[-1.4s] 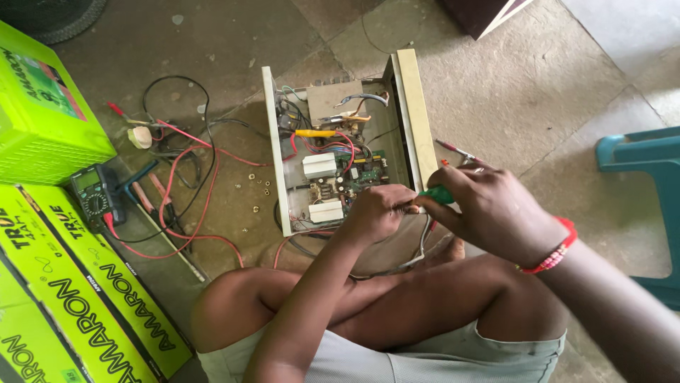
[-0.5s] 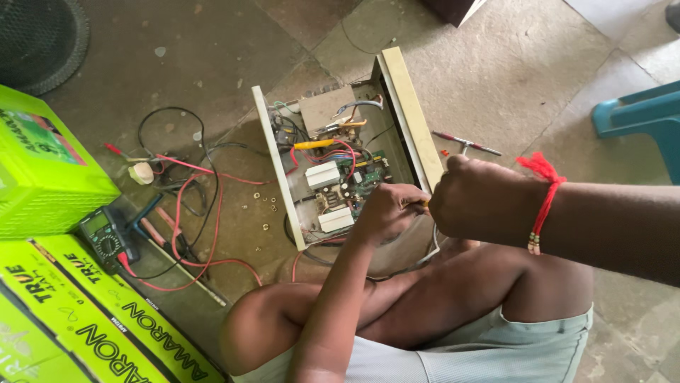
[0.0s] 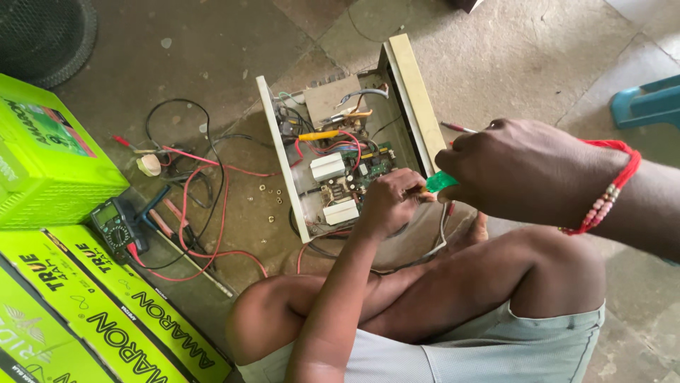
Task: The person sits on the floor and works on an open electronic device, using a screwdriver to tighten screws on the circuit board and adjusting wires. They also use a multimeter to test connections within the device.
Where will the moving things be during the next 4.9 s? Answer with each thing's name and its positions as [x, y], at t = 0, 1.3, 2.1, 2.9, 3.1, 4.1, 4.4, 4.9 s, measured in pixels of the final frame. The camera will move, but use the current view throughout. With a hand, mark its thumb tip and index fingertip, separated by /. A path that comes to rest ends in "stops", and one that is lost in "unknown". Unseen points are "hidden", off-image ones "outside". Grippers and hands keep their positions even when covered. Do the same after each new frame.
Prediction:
green-handled screwdriver with yellow shaft: [427, 186] [450, 185] [429, 187] [432, 188] stops
right hand: [457, 197]/[467, 175] [453, 195]/[458, 145] [442, 202]/[444, 163] [440, 200]/[445, 168] [447, 194]/[447, 166] [446, 196]/[451, 164] [448, 193]/[456, 164] [448, 191]/[463, 164]

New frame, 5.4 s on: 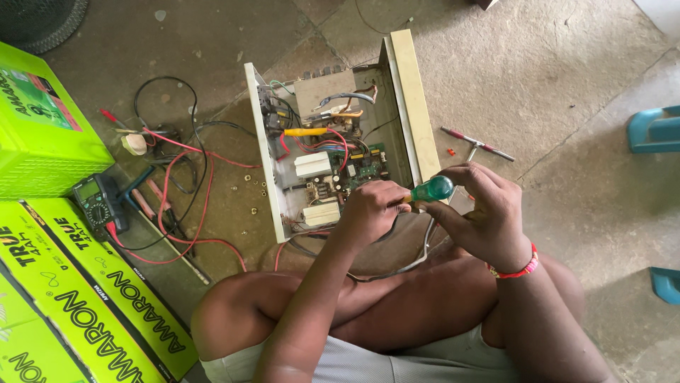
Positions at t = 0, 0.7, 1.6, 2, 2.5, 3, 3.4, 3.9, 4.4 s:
green-handled screwdriver with yellow shaft: [415, 194] [420, 203] [414, 206] [415, 205] [420, 201] [423, 212] [424, 213] [424, 207] [422, 206]
left hand: [410, 207]/[407, 197] [407, 211]/[403, 201] [406, 211]/[400, 201] [407, 211]/[413, 199] [410, 218]/[402, 199] [416, 217]/[411, 205] [412, 219]/[423, 202] [411, 218]/[410, 201] [418, 214]/[405, 206]
right hand: [421, 206]/[441, 177] [412, 215]/[422, 189] [410, 223]/[409, 187] [422, 222]/[408, 183] [417, 215]/[416, 181] [411, 232]/[408, 184] [416, 233]/[411, 186] [420, 223]/[416, 192] [425, 221]/[422, 184]

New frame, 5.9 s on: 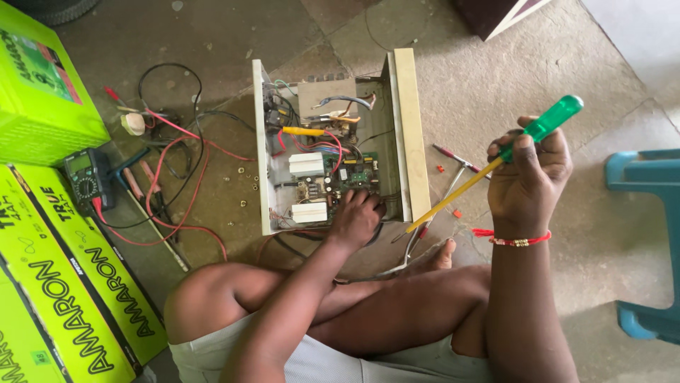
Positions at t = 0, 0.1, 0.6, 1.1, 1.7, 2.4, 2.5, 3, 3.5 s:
green-handled screwdriver with yellow shaft: [501, 159] [510, 158] [451, 116] [412, 106] [413, 104] [411, 102] [411, 102] [410, 102] [384, 110]
right hand: [525, 137]/[529, 122] [535, 138]/[543, 127] [464, 102]/[484, 84] [412, 99]/[424, 81] [412, 93]/[424, 77] [410, 94]/[422, 78] [410, 93]/[422, 78] [410, 94]/[422, 77] [376, 110]/[388, 87]

